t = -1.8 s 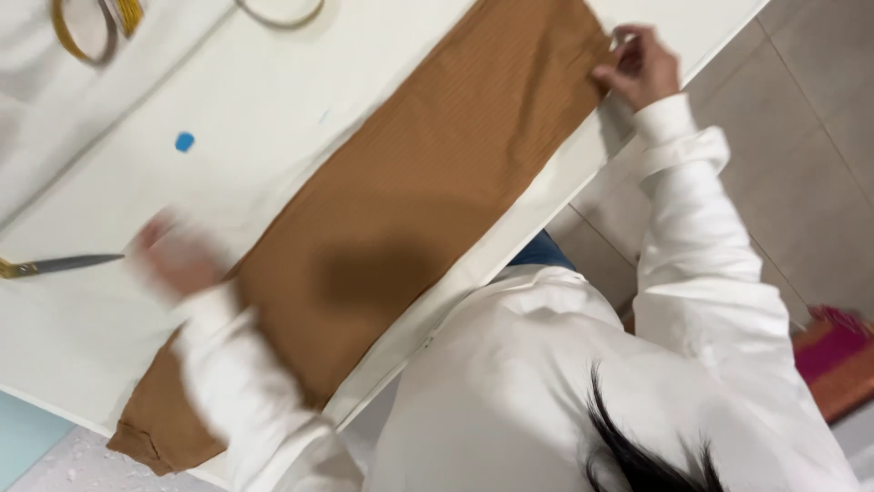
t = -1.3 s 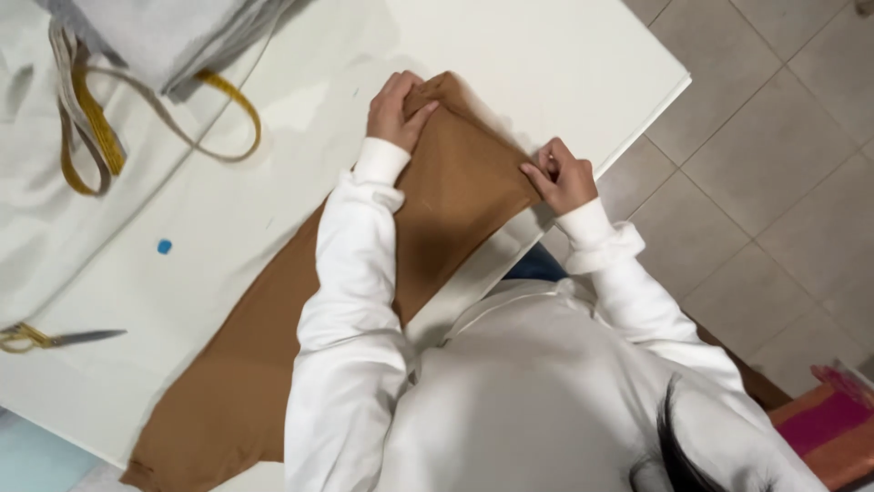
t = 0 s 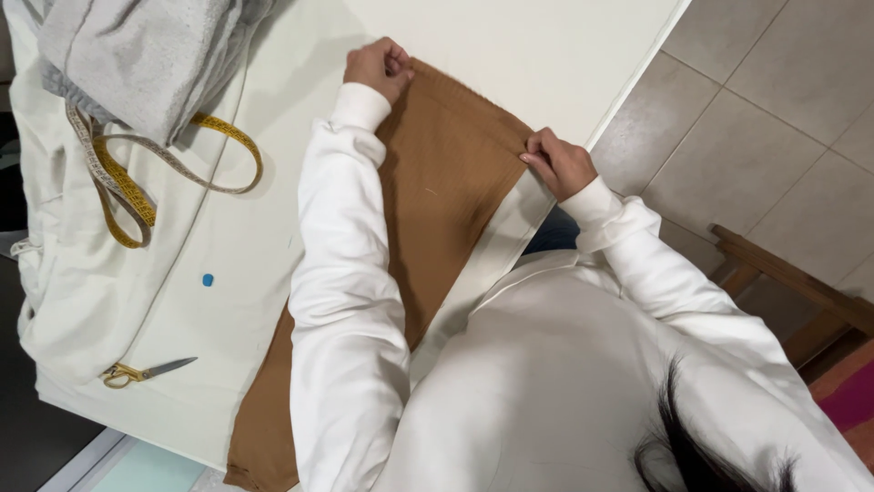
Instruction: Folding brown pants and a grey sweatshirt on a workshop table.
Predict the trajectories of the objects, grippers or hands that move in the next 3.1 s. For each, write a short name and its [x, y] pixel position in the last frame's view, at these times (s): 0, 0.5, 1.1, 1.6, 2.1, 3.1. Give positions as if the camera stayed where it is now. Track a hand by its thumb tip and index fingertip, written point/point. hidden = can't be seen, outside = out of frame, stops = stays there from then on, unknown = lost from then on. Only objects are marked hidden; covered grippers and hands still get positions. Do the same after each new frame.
brown ribbed pants: [417, 232] [405, 240] [373, 266] [413, 239] [308, 297] [350, 296]
left hand: [413, 72]/[403, 64] [414, 105]/[407, 79] [341, 116]/[338, 100] [407, 80]/[404, 70] [414, 88]/[409, 61] [358, 443]/[341, 453]
right hand: [523, 157]/[536, 148] [512, 165]/[524, 146] [491, 228]/[504, 217] [518, 175]/[534, 161] [516, 154]/[521, 133] [541, 52]/[553, 32]

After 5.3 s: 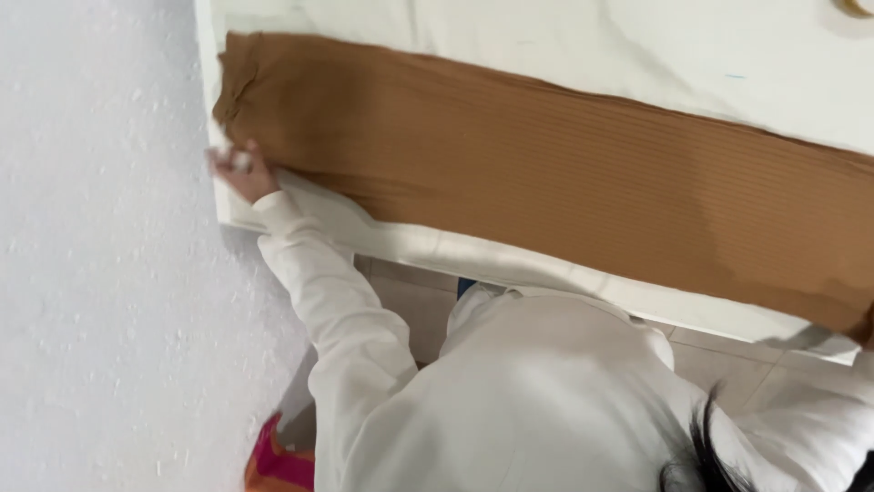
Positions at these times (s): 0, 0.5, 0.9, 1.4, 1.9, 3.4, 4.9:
brown ribbed pants: [546, 164] [563, 168] [577, 172] [577, 172] [577, 172] [577, 172] [580, 151]
left hand: [251, 140]/[206, 145] [323, 2]/outside outside [646, 40]/[687, 10] [725, 110]/[773, 69] [822, 281]/[870, 245] [814, 149]/[822, 140]

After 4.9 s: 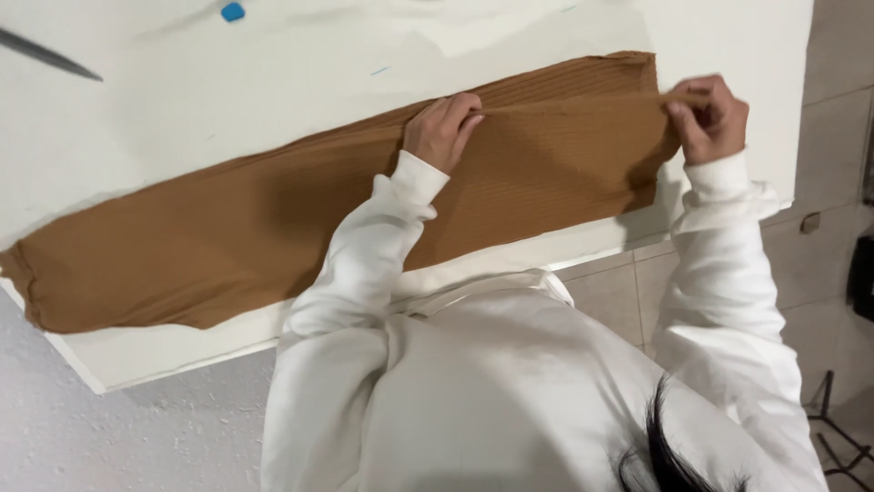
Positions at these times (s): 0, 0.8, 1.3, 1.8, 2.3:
brown ribbed pants: [341, 198] [364, 199] stops
left hand: [480, 114]/[475, 106] [562, 180]/[566, 128] [524, 243]/[546, 213] [537, 221]/[539, 205] [559, 191]/[571, 143]
right hand: [668, 97]/[673, 97] [534, 177]/[533, 121] [611, 114]/[625, 65] [575, 152]/[572, 111] [548, 187]/[565, 141]

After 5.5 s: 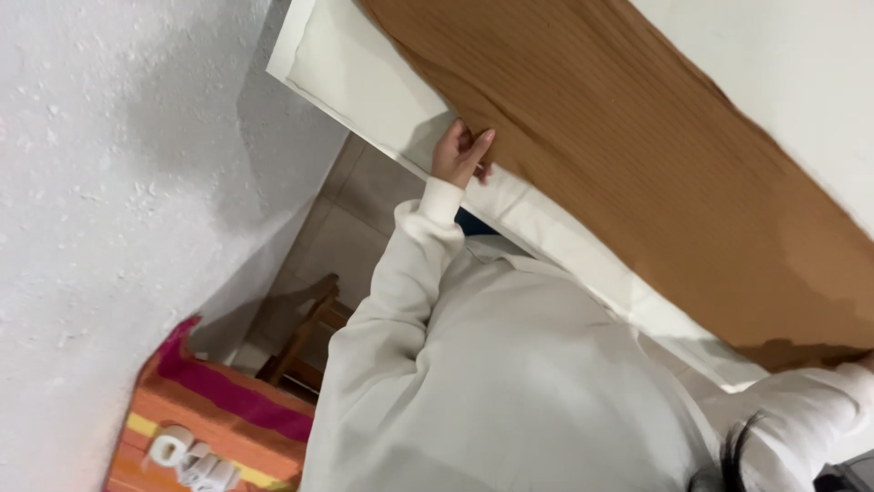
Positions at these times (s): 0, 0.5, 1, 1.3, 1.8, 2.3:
brown ribbed pants: [635, 164] [643, 165] [637, 163] [590, 156] [580, 154] [544, 129]
left hand: [485, 133]/[477, 129] [480, 159]/[476, 172] [478, 193]/[459, 167] [469, 185]/[469, 180] [464, 200]/[458, 195] [462, 130]/[446, 124]

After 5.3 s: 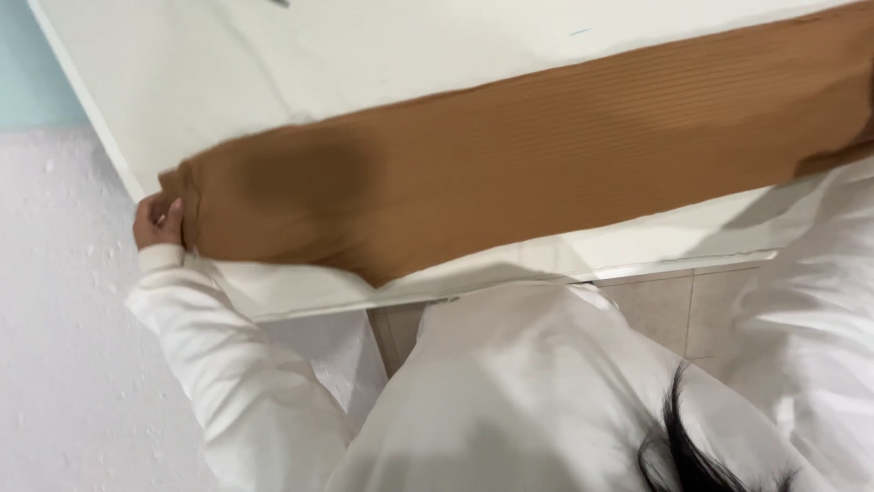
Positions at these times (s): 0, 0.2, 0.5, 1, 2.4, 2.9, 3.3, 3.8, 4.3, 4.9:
brown ribbed pants: [526, 157] [527, 142] [455, 155] [508, 126] [463, 124] [429, 142] [406, 160] [395, 176] [384, 182] [384, 182]
left hand: [176, 204]/[162, 195] [184, 217]/[165, 203] [329, 131]/[317, 128] outside [672, 52]/outside [594, 149]/[618, 106] [392, 249]/[386, 212] [378, 273]/[382, 250] [474, 92]/[447, 54] [476, 100]/[446, 62]

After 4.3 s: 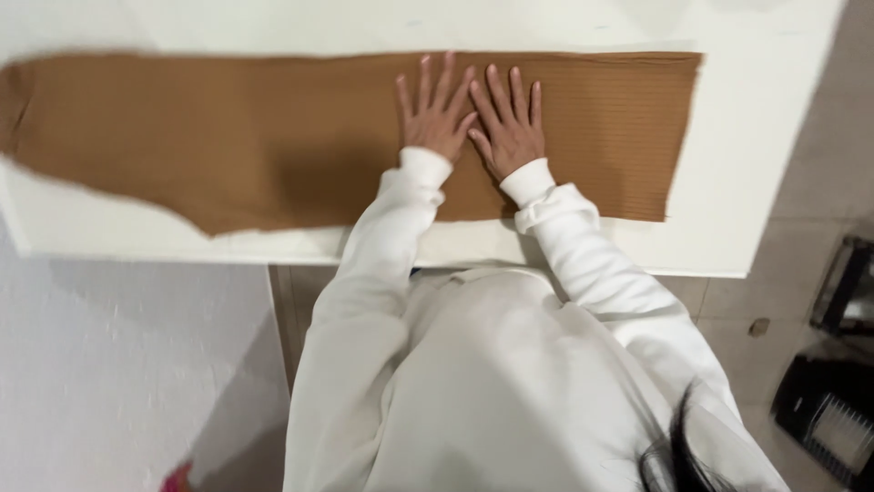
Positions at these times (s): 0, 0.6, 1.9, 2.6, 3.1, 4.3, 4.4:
brown ribbed pants: [355, 139] [355, 139] [285, 185] [263, 143] [290, 148] [271, 150] [266, 148]
left hand: [478, 112]/[471, 65] [477, 120]/[467, 72] [203, 245]/[186, 239] [196, 259]/[187, 256] [67, 191]/[39, 187] [54, 130]/[45, 135] [67, 133]/[42, 128]
right hand: [472, 130]/[483, 78] [594, 105]/[637, 59] [249, 126]/[216, 86] [178, 131]/[150, 90] [288, 69]/[263, 30] [348, 89]/[355, 62] [330, 88]/[338, 63]

